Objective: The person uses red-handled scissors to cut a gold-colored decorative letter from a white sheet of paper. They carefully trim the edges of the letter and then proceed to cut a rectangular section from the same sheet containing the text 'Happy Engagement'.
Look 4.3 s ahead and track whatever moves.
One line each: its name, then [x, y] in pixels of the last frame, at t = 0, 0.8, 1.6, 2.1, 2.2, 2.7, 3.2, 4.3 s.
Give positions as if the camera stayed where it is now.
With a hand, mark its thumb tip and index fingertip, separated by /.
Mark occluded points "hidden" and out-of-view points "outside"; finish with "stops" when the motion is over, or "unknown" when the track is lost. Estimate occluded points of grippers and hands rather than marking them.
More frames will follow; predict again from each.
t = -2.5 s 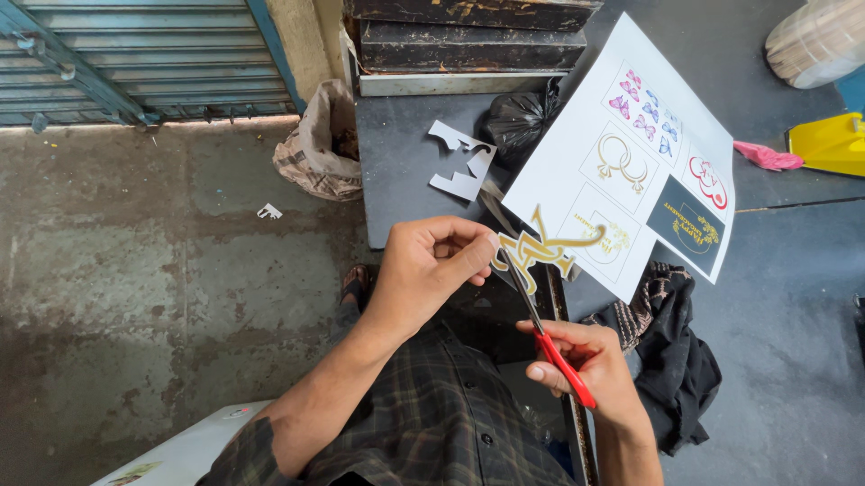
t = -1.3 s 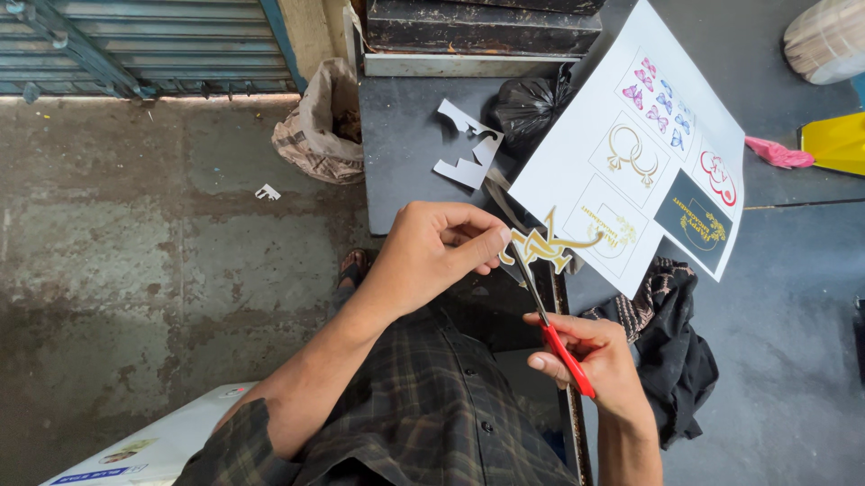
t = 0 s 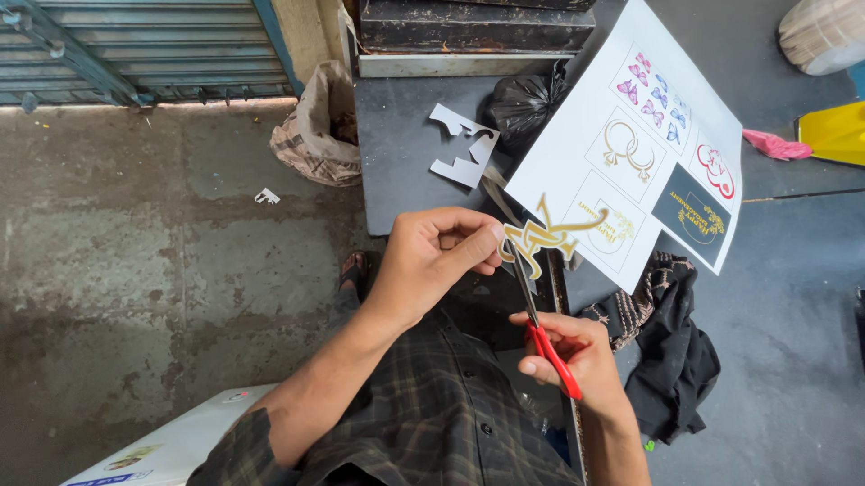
red-handled scissors: [532, 319] [524, 313] [513, 316] [521, 322] [528, 319] [598, 245] [561, 246] [539, 227]
gold AK letter cutout: [541, 236] [548, 226] [544, 224] [541, 224] [538, 228] [498, 267] [465, 257] [463, 224]
left hand: [494, 233]/[505, 232] [494, 234]/[502, 225] [491, 232]/[496, 222] [483, 227]/[494, 222] [481, 227]/[495, 227] [465, 250]/[473, 250] [428, 247]/[437, 236] [454, 217]/[456, 201]
right hand: [518, 365]/[516, 321] [501, 349]/[510, 306] [487, 358]/[501, 307] [503, 373]/[504, 322] [511, 369]/[510, 320] [532, 274]/[560, 239] [493, 265]/[526, 237] [485, 241]/[503, 224]

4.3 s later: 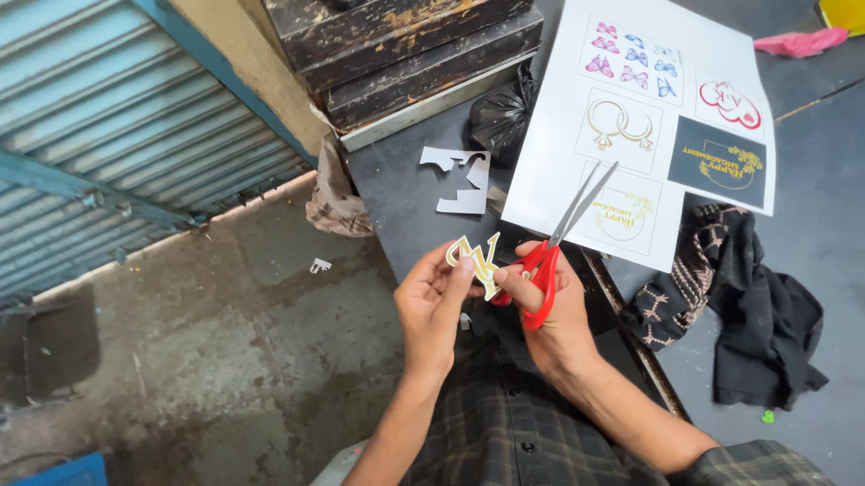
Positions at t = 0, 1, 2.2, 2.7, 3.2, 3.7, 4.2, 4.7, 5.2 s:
red-handled scissors: [553, 244] [651, 248] [717, 260] [725, 267] [706, 253] [807, 284] outside outside outside
gold AK letter cutout: [477, 265] [552, 274] [611, 320] [584, 288] [571, 289] [654, 289] [773, 327] outside outside
left hand: [465, 264]/[465, 246] [537, 243]/[540, 237] [620, 288]/[624, 280] [592, 250]/[594, 256] [586, 246]/[590, 259] [641, 280]/[641, 282] [772, 324]/[761, 319] [713, 346]/[713, 323] [720, 351]/[726, 330]
right hand: [503, 275]/[519, 250] [589, 267]/[606, 246] [647, 289]/[660, 260] [651, 286]/[672, 257] [635, 272]/[656, 250] [730, 285]/[748, 271] [833, 360]/outside outside outside

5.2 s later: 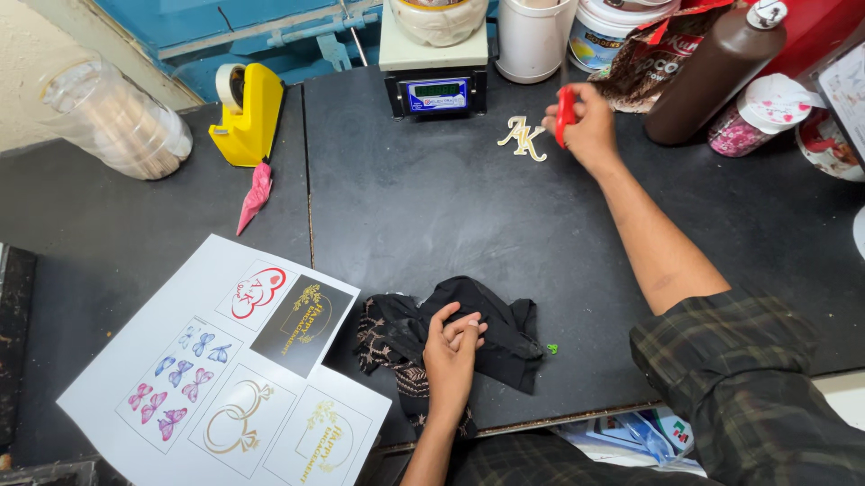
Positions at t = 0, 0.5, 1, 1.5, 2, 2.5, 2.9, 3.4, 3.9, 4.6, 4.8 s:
red-handled scissors: [564, 97] [599, 207] [544, 226] [400, 266] [336, 336] [306, 380] [356, 437] [373, 472] outside outside outside
white printed design sheet: [226, 378] [226, 378] [226, 378] [173, 425] [152, 474] [178, 446] outside outside outside outside outside
left hand: [470, 325]/[459, 305] [492, 363]/[482, 330] outside [209, 481]/[170, 470] outside outside outside outside outside outside outside
right hand: [546, 121]/[564, 95] [567, 240]/[583, 213] [522, 254]/[542, 230] [390, 310]/[391, 273] [340, 382]/[329, 341] [316, 427]/[303, 387] [384, 476]/[359, 444] outside/[389, 474] outside outside outside

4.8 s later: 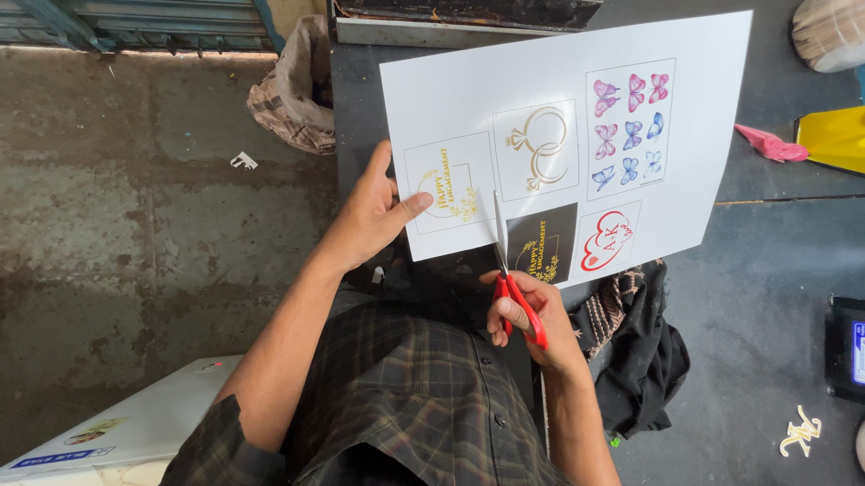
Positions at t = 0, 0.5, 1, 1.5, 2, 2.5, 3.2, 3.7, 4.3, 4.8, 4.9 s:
red-handled scissors: [504, 271] [502, 276] [501, 274] [496, 268] [497, 268] [496, 267] [491, 264] [497, 249] [499, 250] [503, 237] [500, 236]
white printed design sheet: [561, 149] [571, 150] [566, 147] [559, 145] [561, 144] [559, 146] [562, 145] [575, 147] [574, 154] [576, 160] [573, 161]
left hand: [432, 195]/[418, 142] [428, 199]/[414, 136] [430, 197]/[416, 138] [425, 186]/[409, 140] [420, 186]/[400, 132] [423, 192]/[404, 134] [420, 192]/[405, 137] [428, 199]/[421, 151] [432, 210]/[427, 162] [437, 214]/[436, 174] [435, 213]/[431, 173]
right hand: [498, 301]/[484, 280] [495, 307]/[503, 280] [497, 308]/[500, 278] [489, 299]/[498, 276] [490, 300]/[495, 275] [490, 299]/[494, 275] [483, 294]/[494, 278] [489, 279]/[501, 264] [489, 273]/[499, 259] [490, 267]/[504, 253] [489, 266]/[506, 251]

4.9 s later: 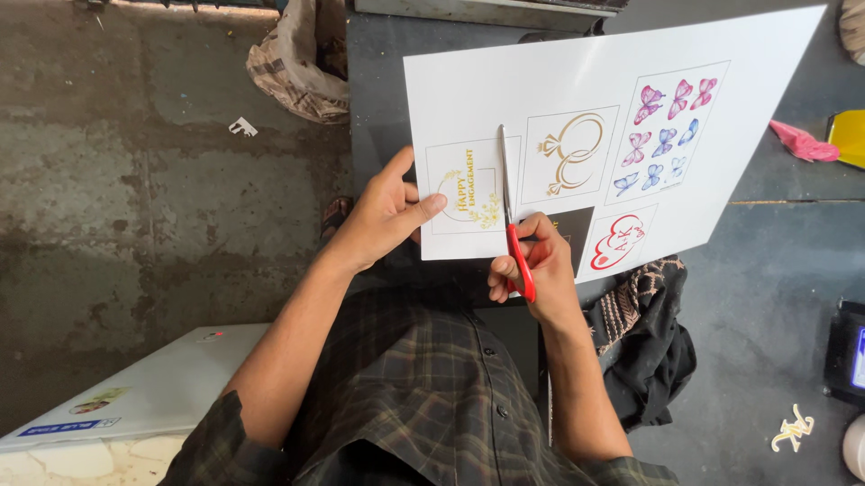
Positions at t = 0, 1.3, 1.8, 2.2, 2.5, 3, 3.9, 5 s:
red-handled scissors: [510, 223] [575, 289] [533, 294] [551, 265] [546, 257] [528, 261] [529, 257] [519, 250]
white printed design sheet: [595, 149] [494, 153] [477, 157] [493, 176] [495, 180] [494, 185] [492, 193] [483, 198]
right hand: [497, 254]/[514, 239] [592, 394]/[559, 280] [537, 392]/[511, 276] [548, 368]/[523, 245] [546, 357]/[518, 240] [524, 364]/[509, 251] [517, 354]/[509, 248] [511, 347]/[503, 239]

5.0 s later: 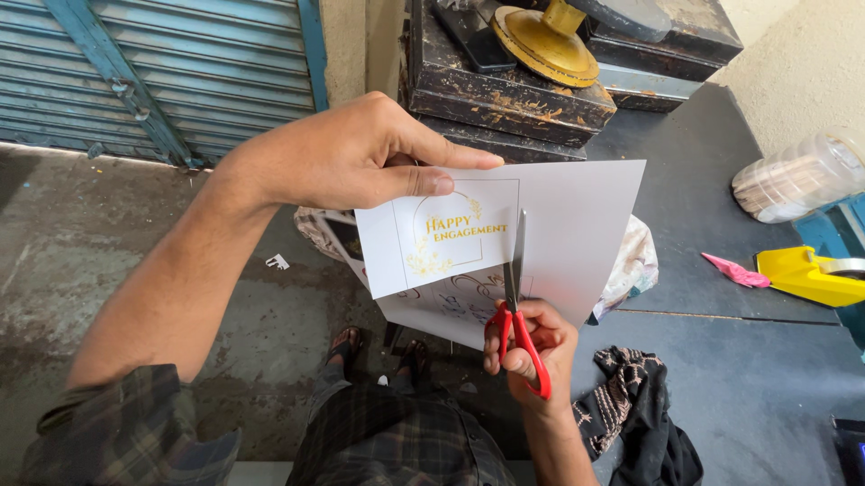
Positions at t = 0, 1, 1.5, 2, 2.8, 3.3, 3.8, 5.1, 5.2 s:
red-handled scissors: [512, 305] [522, 299] [579, 306] [803, 327] outside [755, 267] [691, 229] [500, 302] [498, 301]
white printed design sheet: [487, 281] [489, 275] [496, 285] [633, 311] [624, 251] stops
white Happy Engagement card: hidden hidden hidden hidden [854, 174] [694, 161] [614, 236] [489, 203] [487, 203]
left hand: [451, 193]/[495, 165] [459, 189]/[503, 161] [542, 172]/[602, 147] outside outside [673, 166]/[658, 139] [585, 231]/[583, 213] [483, 238]/[454, 199] [483, 238]/[454, 199]
right hand: [515, 361]/[501, 306] [511, 347]/[508, 297] [557, 358]/[558, 306] [771, 385]/[752, 322] [854, 278]/[838, 273] [724, 268]/[728, 264] [650, 244]/[673, 228] [503, 342]/[479, 311] [502, 342]/[479, 312]

